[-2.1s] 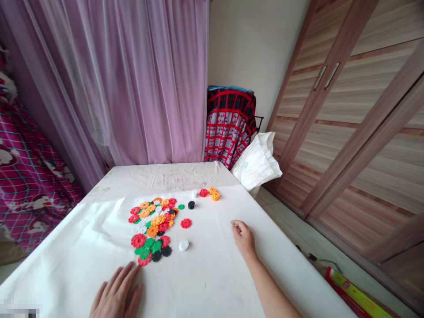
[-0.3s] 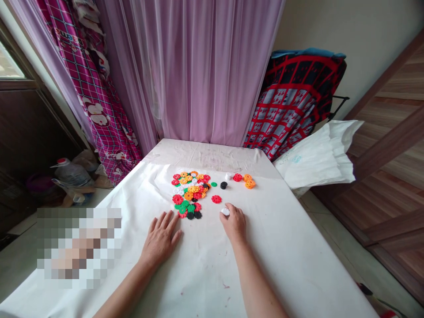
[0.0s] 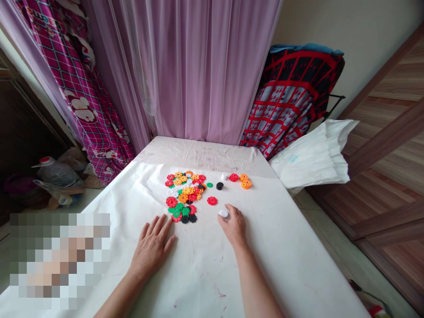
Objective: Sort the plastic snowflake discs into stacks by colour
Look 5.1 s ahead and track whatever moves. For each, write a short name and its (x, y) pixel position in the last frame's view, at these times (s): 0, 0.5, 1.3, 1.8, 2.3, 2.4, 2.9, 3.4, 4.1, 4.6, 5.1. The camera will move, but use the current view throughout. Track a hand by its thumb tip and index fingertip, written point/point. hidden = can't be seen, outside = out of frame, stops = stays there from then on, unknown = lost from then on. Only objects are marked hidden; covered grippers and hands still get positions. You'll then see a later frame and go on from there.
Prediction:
red snowflake disc: (193, 209) (193, 209) (193, 209) (195, 208) (213, 200) (213, 201) hidden hidden hidden hidden hidden
red snowflake disc: hidden hidden hidden hidden (197, 191) (197, 191) (197, 191) (198, 191) (214, 193) (214, 202) hidden
left hand: (172, 236)/(171, 219) (173, 236)/(172, 219) (182, 210)/(181, 197) (177, 207)/(177, 197) stops
right hand: (222, 215)/(224, 206) (226, 215)/(225, 210) (199, 215)/(195, 210) (193, 210)/(193, 202) (218, 197)/(216, 195) (217, 197)/(216, 196) (209, 205)/(210, 199) (201, 195)/(200, 190) (213, 197)/(213, 186) (214, 205)/(211, 194) (194, 199)/(192, 198)

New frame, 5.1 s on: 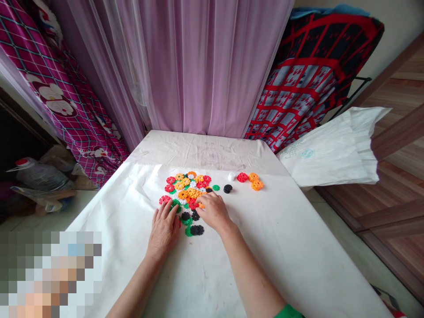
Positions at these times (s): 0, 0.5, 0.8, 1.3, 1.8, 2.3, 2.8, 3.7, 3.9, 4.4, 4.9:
red snowflake disc: (193, 204) (202, 201) (225, 205) (221, 207) hidden hidden hidden hidden hidden hidden hidden
red snowflake disc: hidden (176, 225) (176, 225) (176, 225) (175, 227) (181, 225) (224, 206) hidden hidden hidden hidden
red snowflake disc: (165, 201) (165, 201) (165, 201) (165, 201) (165, 201) (165, 201) (165, 201) (165, 201) (165, 201) (185, 197) (224, 206)
left hand: (177, 216)/(179, 207) (170, 215)/(174, 202) (168, 215)/(173, 201) (152, 211)/(151, 199) (131, 206)/(144, 196) (153, 207)/(151, 198) (154, 209)/(152, 199) (144, 207)/(142, 198) stops
right hand: (199, 207)/(197, 205) (202, 204)/(201, 198) (225, 207)/(223, 203) (220, 208)/(215, 206) (173, 233)/(170, 222) (176, 230)/(175, 219) (222, 207)/(221, 196) (178, 203)/(176, 199) (161, 206)/(166, 198) (184, 199)/(185, 191) (226, 209)/(224, 203)

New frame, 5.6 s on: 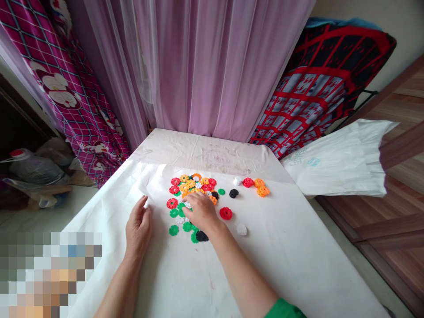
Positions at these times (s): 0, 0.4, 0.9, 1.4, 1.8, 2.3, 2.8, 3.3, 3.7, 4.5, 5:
stack of white discs: (242, 230) (242, 230) (242, 230) (242, 230) (242, 230) (242, 230) (242, 230) (242, 230) (242, 230) (242, 228) (232, 212)
stack of red discs: (226, 214) (226, 214) (226, 214) (226, 214) (235, 210) (250, 193) stops
red snowflake disc: (172, 203) (169, 204) (229, 209) (226, 211) hidden hidden hidden hidden hidden hidden hidden
left hand: (147, 209)/(146, 198) (148, 208)/(147, 198) (150, 208)/(147, 197) (151, 208)/(147, 198) (150, 207)/(146, 198) (150, 207)/(145, 198) (151, 207)/(146, 198) (151, 206)/(146, 197) (152, 206)/(148, 197) (153, 210)/(152, 199) (156, 227)/(158, 213)
right hand: (186, 206)/(183, 203) (168, 207)/(170, 199) (228, 213)/(228, 200) (226, 218)/(224, 202) (235, 213)/(234, 201) (246, 194)/(252, 187) (256, 206)/(251, 204) (253, 202)/(248, 198) (255, 206)/(250, 203) (241, 232)/(239, 219) (230, 215)/(229, 205)

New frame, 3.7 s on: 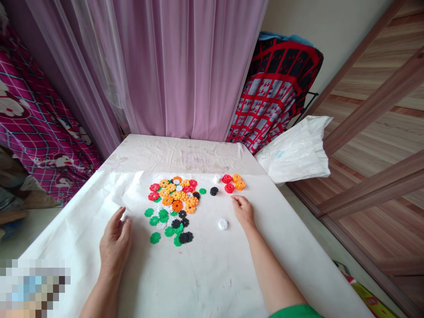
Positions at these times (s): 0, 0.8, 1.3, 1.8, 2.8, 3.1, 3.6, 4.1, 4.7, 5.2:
stack of white discs: (223, 224) (223, 224) (213, 210) stops
stack of black discs: (214, 191) (214, 191) (214, 191) (214, 191) (214, 191) (214, 191) (214, 191) (211, 187) (210, 186) (207, 181)
black snowflake disc: (184, 238) (184, 238) (184, 238) (184, 238) (219, 193) (216, 188) (214, 191) hidden hidden hidden
left hand: (128, 219)/(123, 209) (131, 222)/(129, 211) (135, 240)/(137, 224) (142, 237)/(145, 226) (139, 220)/(143, 214) stops
right hand: (234, 201)/(229, 199) (223, 228)/(221, 215) (212, 213)/(211, 204) (216, 212)/(214, 205) (216, 197)/(217, 193) (216, 189)/(218, 186) (220, 196)/(219, 196) (215, 193)/(211, 193) (216, 191)/(212, 193) (212, 188)/(207, 187)

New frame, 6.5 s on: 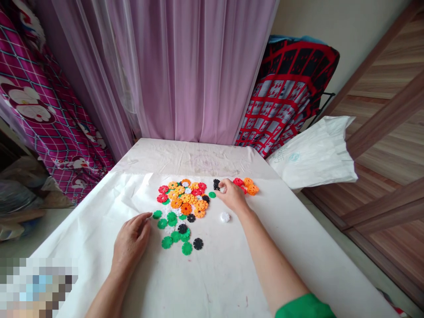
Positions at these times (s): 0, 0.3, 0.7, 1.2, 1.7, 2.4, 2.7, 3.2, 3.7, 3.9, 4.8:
black snowflake disc: (198, 244) (198, 244) (198, 244) (198, 244) (198, 244) (217, 181) (217, 182) hidden hidden hidden hidden
black snowflake disc: (191, 218) (191, 218) (191, 218) (191, 218) (191, 218) (191, 218) (191, 218) (191, 218) (191, 219) (194, 215) (216, 182)
right hand: (216, 193)/(218, 188) (217, 182)/(218, 177) (221, 185)/(211, 179) (221, 185)/(215, 180) (199, 250)/(194, 244) (218, 183)/(217, 175) (218, 182)/(217, 175) (204, 219)/(200, 221) (191, 222)/(190, 219) (195, 216)/(194, 212) (222, 183)/(219, 182)

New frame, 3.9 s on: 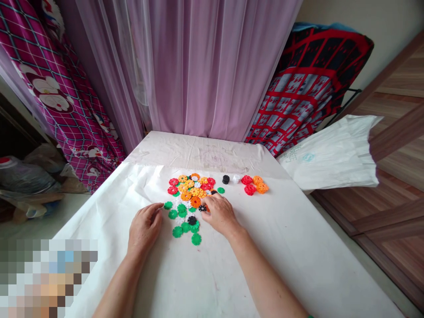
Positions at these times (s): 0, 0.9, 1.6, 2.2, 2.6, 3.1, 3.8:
black snowflake disc: (203, 208) (226, 177) hidden hidden hidden hidden hidden
black snowflake disc: (192, 220) (192, 220) (193, 219) (192, 215) (194, 213) (228, 176) (226, 176)
right hand: (204, 209)/(203, 205) (232, 178)/(229, 178) (194, 222)/(192, 218) (196, 219)/(195, 217) (196, 213)/(196, 209) (229, 178)/(230, 174) (215, 199)/(215, 196)

